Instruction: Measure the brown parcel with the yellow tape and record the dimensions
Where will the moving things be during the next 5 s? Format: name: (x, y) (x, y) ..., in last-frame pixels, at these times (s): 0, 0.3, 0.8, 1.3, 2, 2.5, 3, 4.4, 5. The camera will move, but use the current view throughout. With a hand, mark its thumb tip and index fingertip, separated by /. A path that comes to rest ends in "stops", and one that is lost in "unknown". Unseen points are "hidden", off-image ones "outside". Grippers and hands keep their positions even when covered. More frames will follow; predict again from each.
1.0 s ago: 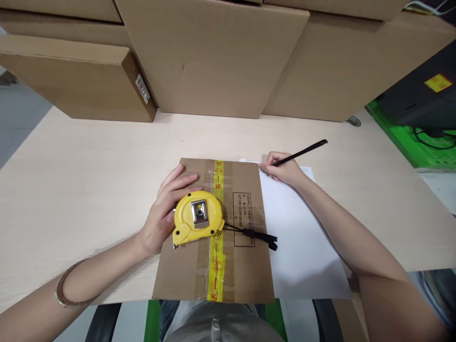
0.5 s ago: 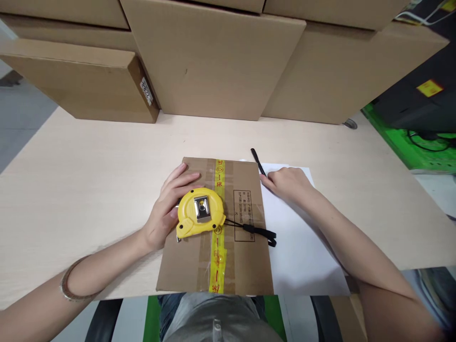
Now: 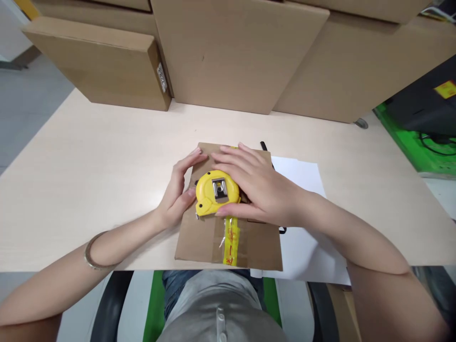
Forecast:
brown parcel with yellow tape: (231, 207) (231, 207) (235, 186) (243, 204) (242, 206) (242, 207) (244, 208) (244, 206) (261, 198)
yellow tape measure: (217, 193) (285, 147) (316, 133) (350, 227) (194, 199) (318, 198) (330, 199) (328, 181) (438, 179)
left hand: (198, 194)/(198, 155) (185, 216)/(192, 171) (182, 218)/(177, 196) unknown
right hand: (213, 218)/(200, 176) (268, 168)/(269, 141) (316, 126)/(296, 131) (348, 229)/(324, 213) (192, 211)/(169, 198) (310, 214)/(302, 196) (320, 212)/(320, 192) (324, 176)/(320, 188) (380, 192)/(433, 136)

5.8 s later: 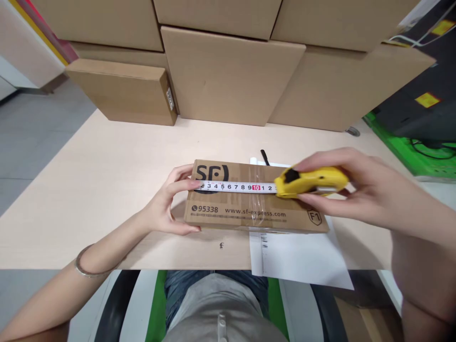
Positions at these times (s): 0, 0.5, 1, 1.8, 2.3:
brown parcel with yellow tape: (255, 196) (253, 196) (252, 197) (248, 216) (249, 214)
yellow tape measure: (312, 181) (357, 190) (312, 174) (276, 149) (247, 146)
left hand: (197, 235)/(197, 185) (197, 229)/(197, 184) (195, 241)/(174, 160) (208, 238)/(216, 185) (220, 194)/(220, 140)
right hand: (300, 199)/(292, 173) (337, 203)/(351, 179) (298, 194)/(294, 152) (263, 162)/(266, 124) (239, 165)/(233, 131)

